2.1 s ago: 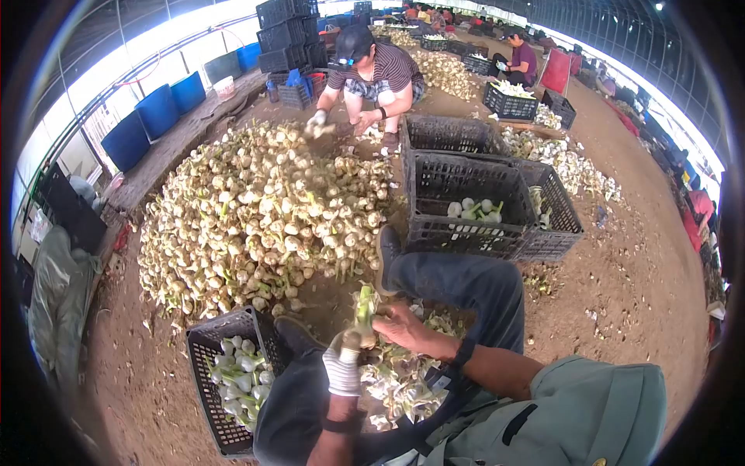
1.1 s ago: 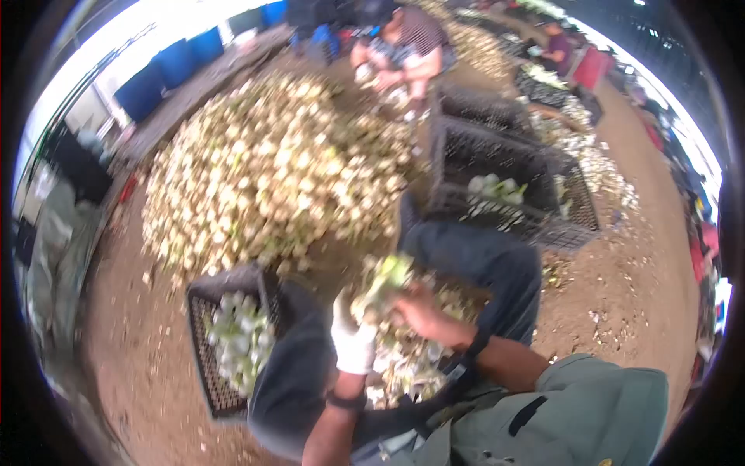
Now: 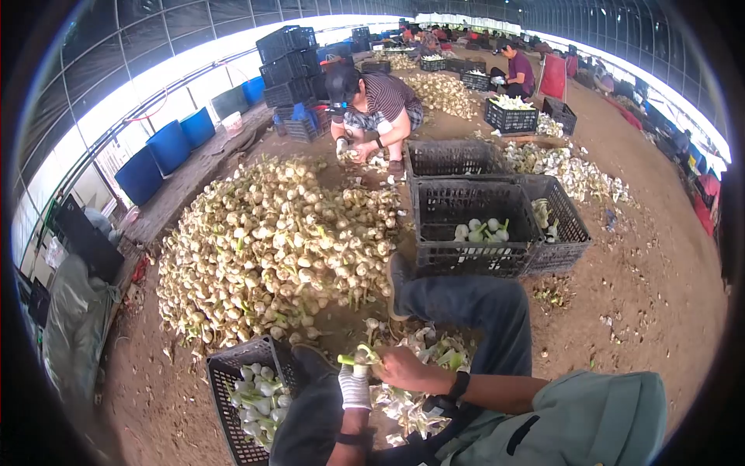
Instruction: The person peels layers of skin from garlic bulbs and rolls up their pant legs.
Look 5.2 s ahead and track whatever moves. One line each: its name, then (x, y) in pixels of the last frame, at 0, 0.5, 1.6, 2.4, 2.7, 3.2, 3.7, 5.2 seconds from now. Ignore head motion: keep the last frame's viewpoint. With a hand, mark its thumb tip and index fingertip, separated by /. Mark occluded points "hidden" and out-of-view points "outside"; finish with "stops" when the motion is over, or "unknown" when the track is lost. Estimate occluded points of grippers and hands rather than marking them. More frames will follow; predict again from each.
garlic bulb with green stalk: (362, 362) (351, 364) (352, 368) (359, 369) (349, 369) (363, 370) (364, 362) (363, 353)
left hand: (360, 351)/(363, 350) (328, 356)/(341, 347) (341, 361)/(342, 343) (349, 364)/(346, 345) (335, 365)/(334, 340) (349, 354)/(353, 344) (351, 356)/(359, 351) (367, 359)/(354, 344)
right hand: (373, 365)/(372, 356) (383, 357)/(376, 354) (364, 366)/(357, 351) (371, 366)/(377, 362) (392, 347)/(391, 345) (367, 352)/(381, 352) (397, 357)/(399, 349) (374, 350)/(372, 341)

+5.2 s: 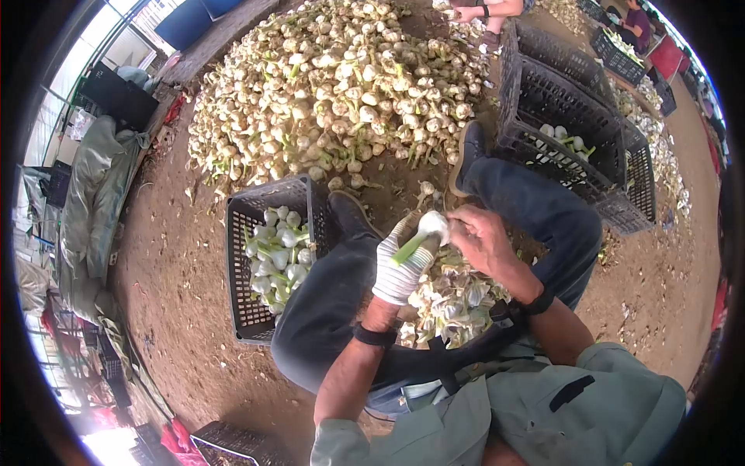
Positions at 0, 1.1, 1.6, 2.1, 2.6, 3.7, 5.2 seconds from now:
garlic bulb with green stalk: (432, 227) (253, 233) hidden hidden hidden hidden hidden
garlic bulb with short stalk: hidden (424, 217) (418, 218) (429, 226) (433, 233) (423, 231) (400, 234)
left hand: (437, 237)/(422, 211) (248, 247)/(276, 209) (380, 209)/(376, 198) (443, 235)/(422, 212) (448, 242)/(419, 217) (402, 216)/(423, 226) (372, 217)/(390, 212)
right hand: (448, 228)/(448, 215) (441, 227)/(446, 223) (430, 206)/(438, 214) (447, 217)/(454, 229) (449, 217)/(467, 238) (439, 213)/(428, 221) (457, 200)/(451, 209)

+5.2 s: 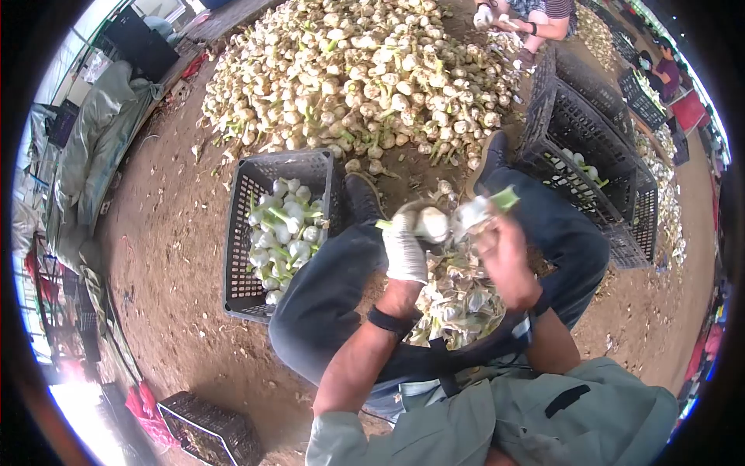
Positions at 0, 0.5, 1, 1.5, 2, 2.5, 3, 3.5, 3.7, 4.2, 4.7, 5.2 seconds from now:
garlic bulb with short stalk: (431, 225) (445, 225) (444, 233) (447, 240) (461, 233) (422, 208) hidden hidden hidden hidden hidden hidden
garlic bulb with long thin stalk: (443, 186) (443, 186) (443, 186) (443, 186) (443, 186) (443, 186) (443, 186) (442, 210) (444, 201) (458, 219) stops
left hand: (408, 202)/(425, 200) (422, 199)/(441, 196) (409, 201)/(447, 204) (428, 211)/(451, 213) (442, 211)/(447, 211) (396, 198)/(421, 190) (346, 186)/(362, 185) (401, 193)/(406, 193) (428, 207)/(420, 196) (467, 229)/(447, 201) (458, 229)/(438, 198) (468, 221)/(452, 197)
right hand: (492, 201)/(484, 208) (459, 247)/(470, 226) (467, 228)/(466, 207) (466, 233)/(476, 229) (475, 225)/(478, 219) (481, 236)/(480, 239) (445, 224)/(445, 221) (442, 207)/(446, 202) (448, 192)/(450, 193) (474, 214)/(474, 218) (466, 203)/(461, 207) (475, 204)/(471, 208)

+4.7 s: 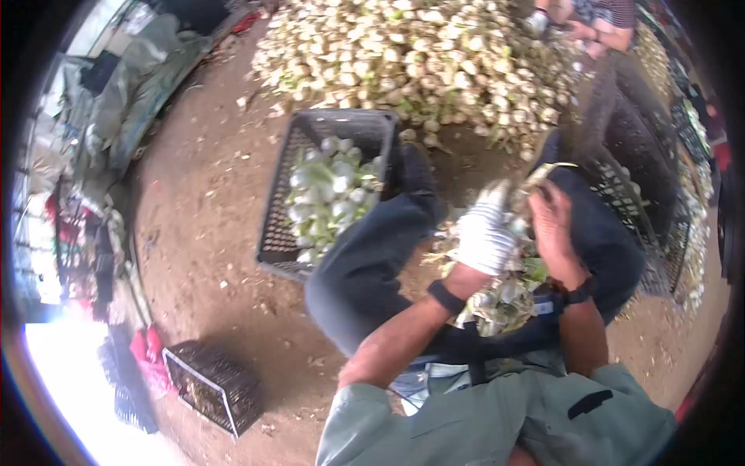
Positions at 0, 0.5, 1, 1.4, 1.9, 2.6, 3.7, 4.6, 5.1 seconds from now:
garlic bulb with long thin stalk: (517, 198) (519, 200) (522, 205) (519, 212) (513, 209) (510, 212) (514, 199) (524, 206) (519, 210)
left hand: (519, 211)/(505, 177) (531, 205)/(517, 179) (514, 188)/(522, 184) (511, 187)/(517, 180) (499, 174)/(524, 185) (496, 182)/(520, 187) (499, 183)/(509, 177) (522, 199)/(524, 183) (503, 186)/(515, 185)
right hand: (530, 188)/(524, 191) (537, 191)/(533, 194) (536, 190)/(529, 192) (533, 195)/(524, 200) (534, 196)/(521, 193) (544, 193)/(534, 204) (538, 204)/(539, 199) (524, 212)/(533, 194) (528, 223)/(541, 207)

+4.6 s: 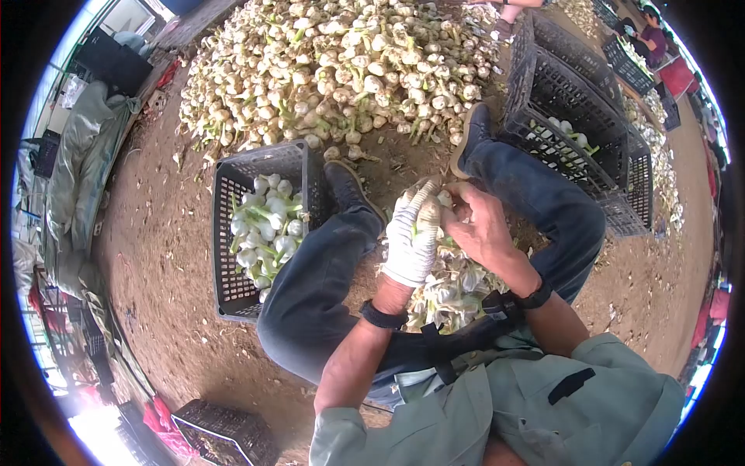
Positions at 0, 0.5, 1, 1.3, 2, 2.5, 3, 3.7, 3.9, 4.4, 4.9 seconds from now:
garlic bulb with long thin stalk: (440, 204) (435, 209) (435, 209) (431, 208) (437, 211) (441, 216) (448, 213) (243, 216) hidden hidden hidden
garlic bulb with thick pointed stalk: hidden hidden hidden hidden hidden hidden hidden hidden hidden (424, 125) (418, 190)
small garlic bulb with dry stalk: hidden hidden hidden hidden hidden hidden hidden hidden (427, 169) (416, 142) (416, 142)
left hand: (433, 199)/(435, 180) (410, 191)/(428, 183) (419, 197)/(428, 185) (407, 193)/(425, 183) (420, 199)/(430, 186) (425, 215)/(429, 179) (427, 198)/(440, 199) (241, 222)/(273, 175) (280, 195)/(326, 160) (334, 173)/(357, 168) (428, 195)/(411, 168)
right hand: (443, 208)/(448, 187) (449, 219)/(459, 199) (447, 214)/(455, 210) (465, 198)/(471, 198) (452, 220)/(457, 214) (476, 189)/(467, 196) (461, 194)/(457, 188) (438, 228)/(447, 226) (430, 161)/(427, 148) (419, 124)/(423, 122) (440, 174)/(436, 175)

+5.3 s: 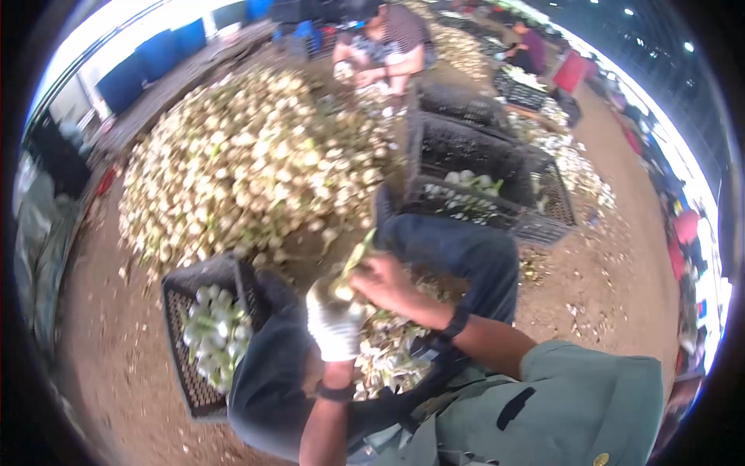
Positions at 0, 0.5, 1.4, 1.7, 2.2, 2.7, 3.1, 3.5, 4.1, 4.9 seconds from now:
garlic bulb with thick pointed stalk: (345, 289) (345, 292) (349, 294) (342, 293) (344, 293) (343, 294) (335, 304) (339, 294) (349, 297) (339, 300)
left hand: (361, 289)/(331, 276) (366, 293)/(338, 276) (362, 292)/(339, 278) (341, 288)/(340, 280) (326, 293)/(335, 268) (319, 287)/(334, 275) (308, 285)/(336, 276) (326, 287)/(326, 268) (330, 282)/(354, 281) (318, 289)/(332, 278)
right hand: (353, 274)/(353, 275) (357, 274)/(365, 278) (356, 279)/(354, 277) (354, 277)/(354, 278) (360, 277)/(356, 282) (353, 283)/(351, 286) (360, 282)/(354, 290) (355, 284)/(356, 288) (356, 283)/(357, 288) (372, 264)/(365, 265)

